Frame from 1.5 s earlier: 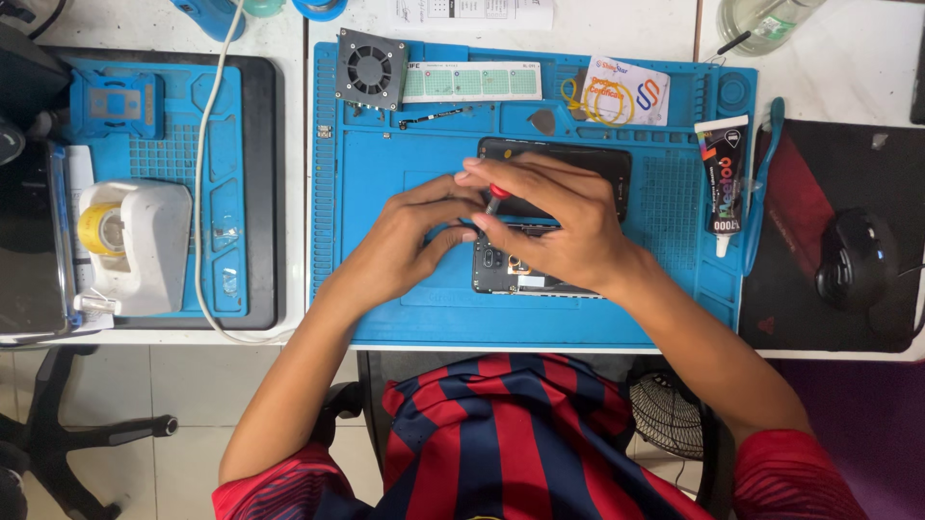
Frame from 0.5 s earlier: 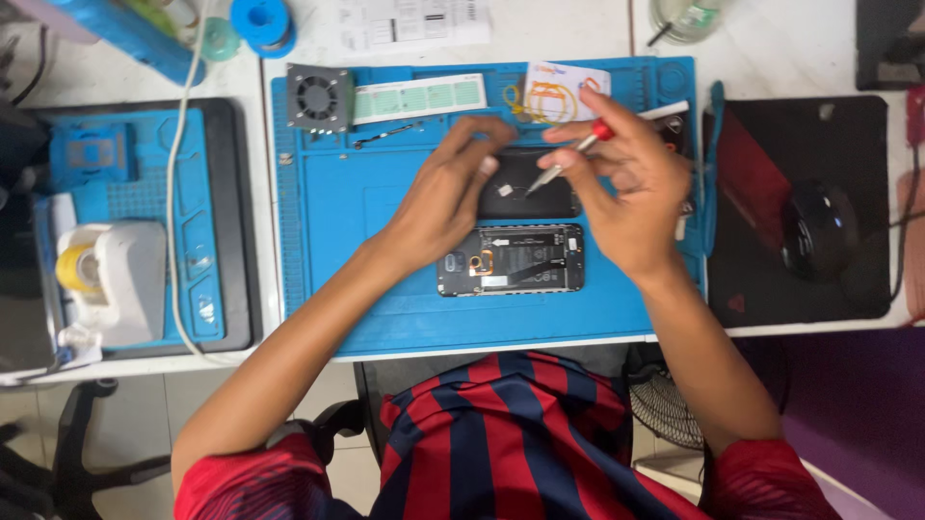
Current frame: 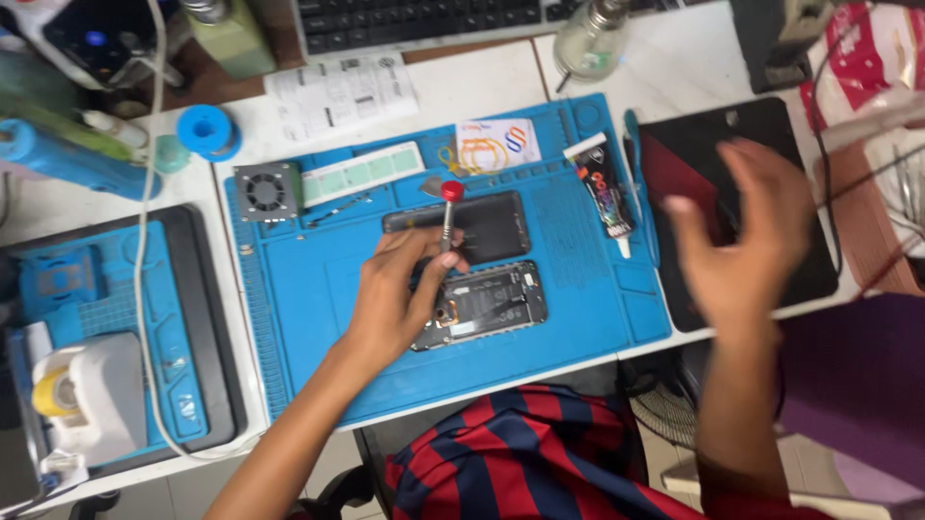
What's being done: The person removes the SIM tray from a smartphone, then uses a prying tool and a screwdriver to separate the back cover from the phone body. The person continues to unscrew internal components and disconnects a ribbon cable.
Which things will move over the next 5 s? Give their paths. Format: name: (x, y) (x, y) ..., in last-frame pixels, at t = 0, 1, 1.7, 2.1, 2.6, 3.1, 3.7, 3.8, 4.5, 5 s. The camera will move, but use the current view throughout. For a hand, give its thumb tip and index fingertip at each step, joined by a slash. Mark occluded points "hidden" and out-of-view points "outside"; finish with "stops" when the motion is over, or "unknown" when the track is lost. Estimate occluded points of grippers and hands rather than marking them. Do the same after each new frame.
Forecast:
red-capped precision screwdriver: (448, 227) (425, 221) (423, 219) (423, 219) (423, 219) (425, 219) (423, 255) (418, 265) (397, 292) (395, 315)
black computer mouse: (737, 207) (735, 231) (740, 238) (741, 237) (743, 237) (745, 229) (710, 235) stops
left hand: (452, 256)/(454, 249) (440, 249)/(438, 237) (438, 247)/(435, 231) (438, 248)/(435, 232) (439, 247)/(437, 233) (438, 247)/(438, 232) (425, 297)/(421, 267) (403, 312)/(393, 272) (414, 367)/(389, 294) (415, 367)/(390, 294)
right hand: (677, 202)/(727, 157) (709, 242)/(714, 216) (717, 247)/(723, 218) (718, 247)/(724, 217) (719, 247)/(726, 218) (715, 235)/(737, 207) (425, 256)/(407, 200) (422, 265)/(404, 209) (403, 301)/(391, 269) (396, 330)/(391, 297)

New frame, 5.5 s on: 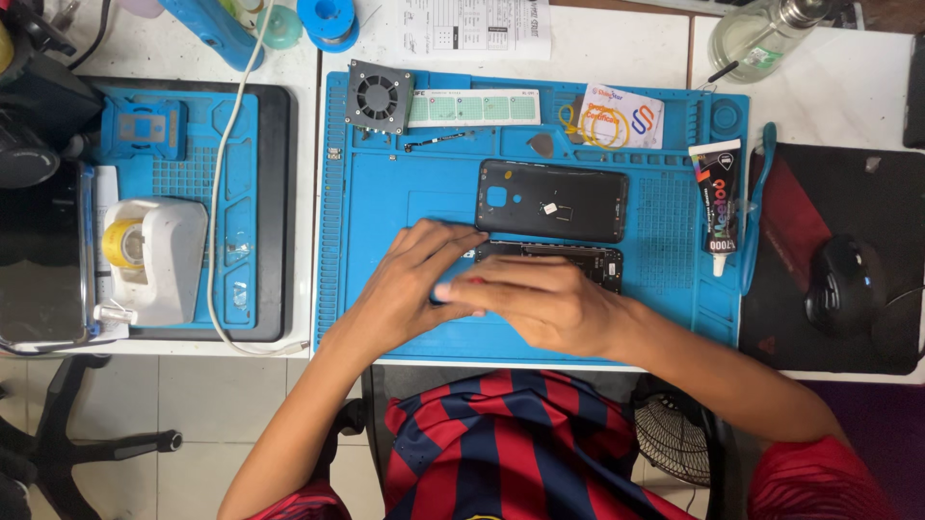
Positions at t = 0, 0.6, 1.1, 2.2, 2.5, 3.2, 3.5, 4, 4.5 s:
red-capped precision screwdriver: (474, 286) hidden hidden (507, 266) (503, 268) (483, 305) hidden hidden hidden
left hand: (473, 313)/(479, 238) (474, 317)/(477, 256) (475, 317)/(476, 261) (473, 300)/(471, 283) (468, 291)/(466, 276) (492, 219)/(497, 205) (528, 210)/(540, 197) (480, 228)/(494, 210) (483, 301)/(492, 269)
right hand: (481, 305)/(448, 292) (483, 287)/(459, 273) (476, 282)/(459, 256) (498, 272)/(489, 232) (502, 273)/(488, 235) (485, 345)/(456, 319) (485, 310)/(476, 285) (507, 278)/(491, 250) (499, 269)/(489, 244)

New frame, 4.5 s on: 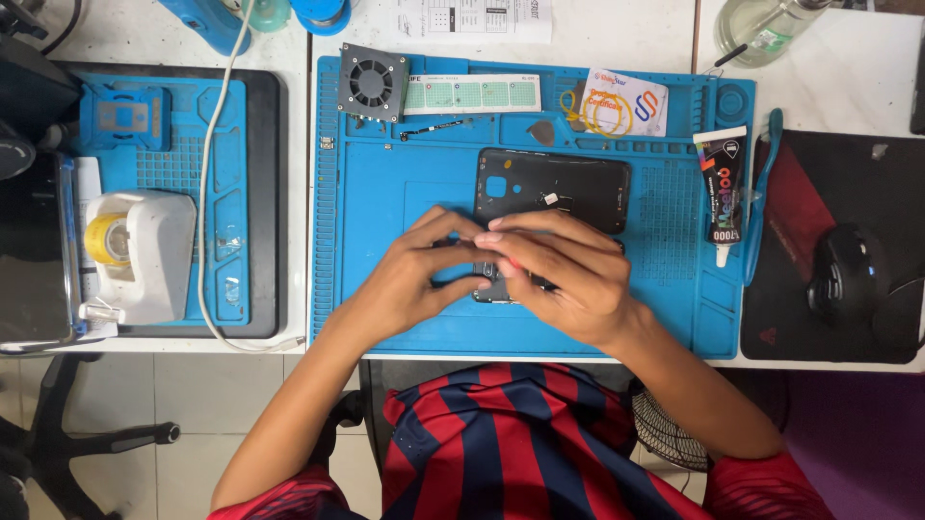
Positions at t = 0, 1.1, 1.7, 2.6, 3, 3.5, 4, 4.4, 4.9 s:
red-capped precision screwdriver: hidden (520, 255) (515, 257) (563, 253) (568, 259) (552, 262) hidden hidden hidden
left hand: (483, 290)/(492, 257) (487, 299)/(495, 267) (490, 297)/(498, 264) (504, 294)/(502, 278) (494, 276)/(491, 261) (507, 197)/(503, 185) (530, 207)/(532, 193) (530, 201)/(535, 187) (482, 231)/(503, 138)
right hand: (499, 258)/(489, 233) (508, 253)/(504, 227) (505, 261)/(500, 224) (553, 260)/(573, 207) (558, 263)/(577, 214) (540, 271)/(549, 231) (524, 327)/(522, 307) (540, 328)/(524, 312) (518, 305)/(521, 281)

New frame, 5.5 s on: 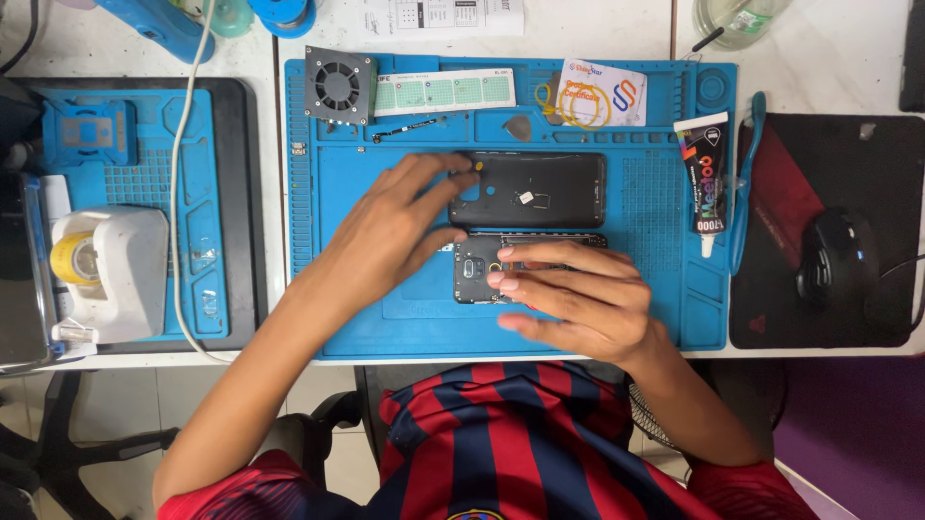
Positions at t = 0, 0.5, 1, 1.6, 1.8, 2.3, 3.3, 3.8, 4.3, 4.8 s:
red-capped precision screwdriver: (513, 267) (510, 289) (526, 285) (507, 287) (506, 287) (502, 286) (492, 283) stops
left hand: (462, 239)/(475, 180) (483, 322)/(492, 288) (474, 321)/(481, 300) (466, 238)/(465, 220) (486, 221)/(483, 209) (527, 217)/(529, 206) (428, 239)/(439, 223) (418, 246)/(429, 228) (430, 251)/(441, 232) (423, 259)/(440, 243)
right hand: (505, 305)/(509, 279) (503, 302)/(501, 264) (518, 293)/(533, 248) (491, 294)/(494, 260) (489, 295)/(494, 261) (468, 355)/(444, 336) (486, 275)/(470, 254) (486, 279)/(474, 254) (481, 277)/(471, 255) (480, 284)/(472, 251)

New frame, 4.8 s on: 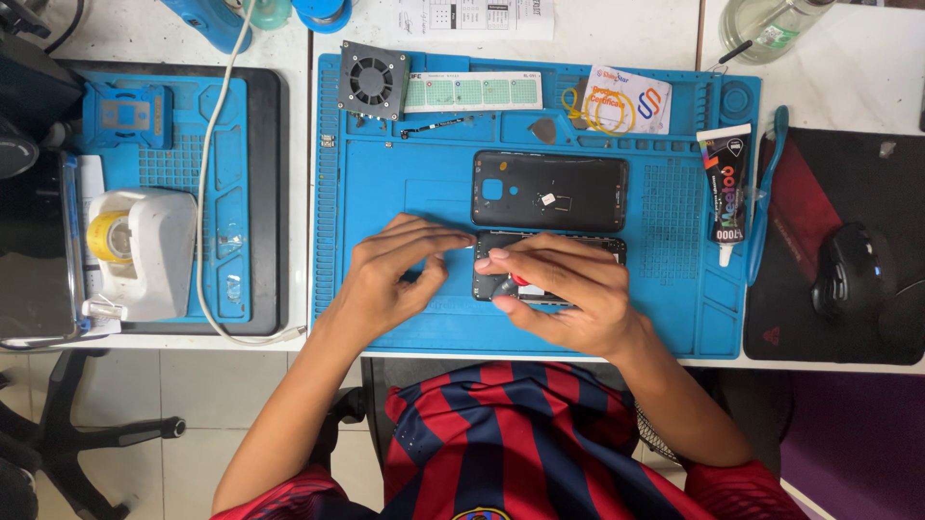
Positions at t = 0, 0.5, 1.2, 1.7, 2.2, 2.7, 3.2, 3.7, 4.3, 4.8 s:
red-capped precision screwdriver: (513, 280) (513, 275) (527, 268) (531, 266) (503, 276) (480, 313) hidden hidden (492, 289) (521, 266)
left hand: (443, 257)/(462, 241) (440, 253)/(463, 238) (477, 307)/(477, 273) (468, 292)/(468, 278) (452, 260)/(450, 242) (496, 228)/(497, 214) (535, 202)/(546, 193) (463, 260)/(477, 246) (472, 312)/(479, 275) (476, 303)/(479, 283)
right hand: (502, 284)/(498, 250) (503, 277)/(497, 239) (514, 276)/(533, 222) (517, 274)/(540, 223) (486, 286)/(490, 248) (474, 338)/(449, 320) (482, 322)/(476, 307) (499, 292)/(490, 272) (491, 286)/(486, 261) (504, 274)/(523, 224)

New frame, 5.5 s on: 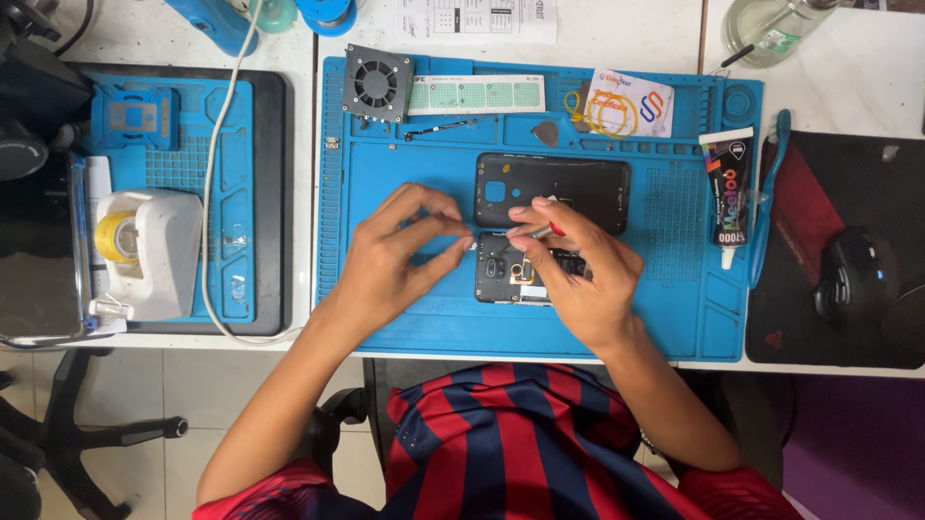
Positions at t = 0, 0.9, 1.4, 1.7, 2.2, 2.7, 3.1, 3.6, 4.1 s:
red-capped precision screwdriver: (532, 234) (493, 247) (506, 244) (514, 243) (528, 240) (526, 240) (527, 234) (545, 234) (656, 203)
left hand: (467, 247)/(462, 231) (550, 200)/(559, 191) (475, 229)/(490, 211) (483, 257)/(493, 237) (483, 263)/(492, 248) (486, 267)/(493, 250) (488, 274)/(495, 247) (493, 267)/(493, 249) (549, 196)/(557, 185)
right hand: (522, 238)/(541, 198) (508, 259)/(493, 235) (510, 252)/(504, 225) (515, 244)/(511, 215) (522, 238)/(520, 206) (517, 237)/(522, 200) (513, 243)/(526, 195) (541, 235)/(572, 188) (662, 190)/(720, 157)

